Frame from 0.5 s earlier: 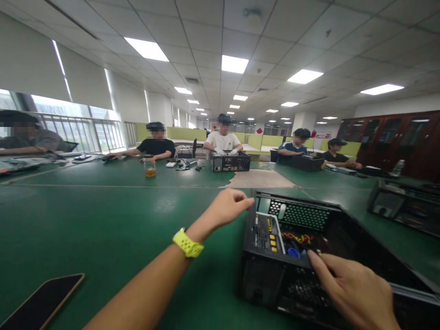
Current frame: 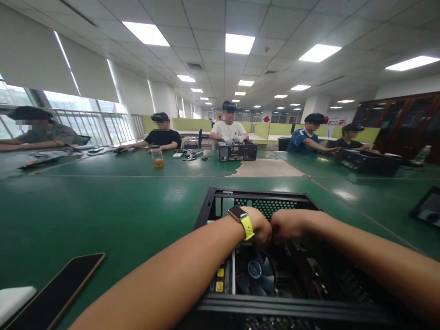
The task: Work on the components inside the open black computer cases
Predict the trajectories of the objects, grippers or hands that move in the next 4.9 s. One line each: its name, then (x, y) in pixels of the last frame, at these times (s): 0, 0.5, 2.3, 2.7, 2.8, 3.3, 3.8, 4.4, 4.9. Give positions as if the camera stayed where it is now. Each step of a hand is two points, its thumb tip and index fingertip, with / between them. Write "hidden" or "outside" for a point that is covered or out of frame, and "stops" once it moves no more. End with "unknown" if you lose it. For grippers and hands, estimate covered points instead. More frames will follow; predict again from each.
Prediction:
black computer case with dark motherboard: (285, 266) (285, 266) (285, 266) (279, 274) (278, 279) (245, 276) (217, 191) (207, 193) (214, 180)
round CPU cooling fan: (256, 273) (270, 238) (261, 267) (261, 267) (261, 267) hidden hidden hidden hidden
left hand: (259, 252)/(265, 255) (260, 231)/(269, 237) (272, 242)/(264, 240) outside/(243, 307) outside/(243, 309) (188, 233)/(188, 234) (180, 160)/(180, 174) (166, 163)/(167, 179) (164, 166)/(166, 182)

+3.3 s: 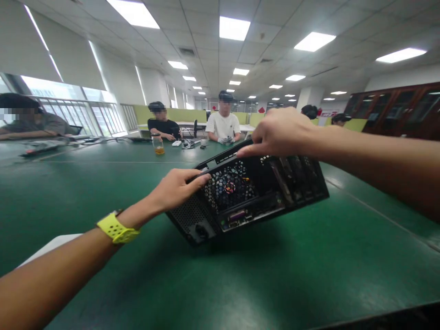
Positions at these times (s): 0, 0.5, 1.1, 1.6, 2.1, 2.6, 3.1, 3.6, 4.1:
black computer case with dark motherboard: (247, 191) (225, 157) (217, 158) (222, 150) (226, 150) (229, 149) stops
left hand: (210, 176)/(206, 184) (196, 135)/(193, 148) (186, 137)/(184, 152) (185, 139)/(183, 154) (188, 138)/(185, 153) (191, 139)/(187, 155) (191, 138)/(188, 154) stops
right hand: (241, 152)/(263, 146) (213, 109)/(233, 109) (201, 116)/(224, 108) (236, 175)/(238, 190) (234, 187)/(230, 183) (233, 184)/(230, 181) (234, 184)/(232, 184) (238, 184)/(239, 184) (234, 185)/(233, 186)

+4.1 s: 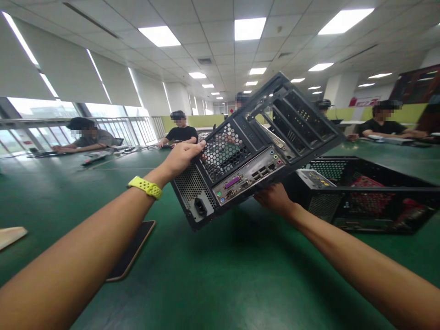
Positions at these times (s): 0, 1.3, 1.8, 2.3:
black computer case with dark motherboard: (251, 154) (273, 217) (266, 216) (255, 230)
left hand: (206, 142)/(205, 159) (191, 213)/(198, 207) (193, 236)/(194, 232) (216, 254)/(206, 247)

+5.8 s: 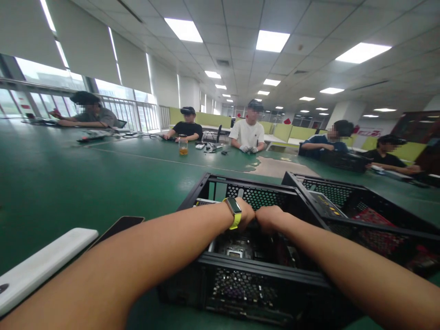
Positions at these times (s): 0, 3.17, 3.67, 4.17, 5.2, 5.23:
black computer case with dark motherboard: (258, 252) (258, 252) (247, 196) (240, 161) (257, 147) (257, 147)
black computer case with red graphics card: (361, 225) (361, 225) (361, 225) (361, 225) (319, 239) (312, 239)

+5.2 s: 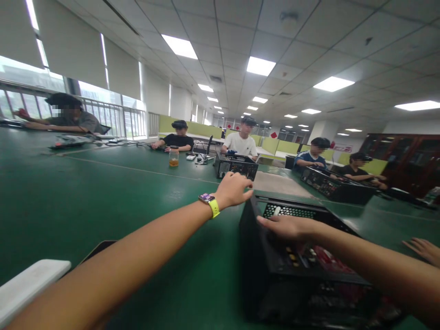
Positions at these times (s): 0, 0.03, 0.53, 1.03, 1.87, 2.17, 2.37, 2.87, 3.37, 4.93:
black computer case with red graphics card: (313, 261) (307, 263) (277, 272) (277, 272) (277, 272) (277, 272) (277, 272) (290, 287) (297, 289) (280, 200)
left hand: (254, 191)/(252, 188) (258, 186)/(256, 185) (267, 222)/(264, 218) (251, 263)/(258, 268) (259, 258)/(256, 263) (257, 240)/(252, 239) (257, 240)/(251, 235) (299, 274)/(269, 276) (301, 266)/(270, 247) (279, 165)/(262, 159)
right hand: (259, 217)/(268, 225) (254, 216)/(261, 224) (257, 260)/(264, 257) unknown

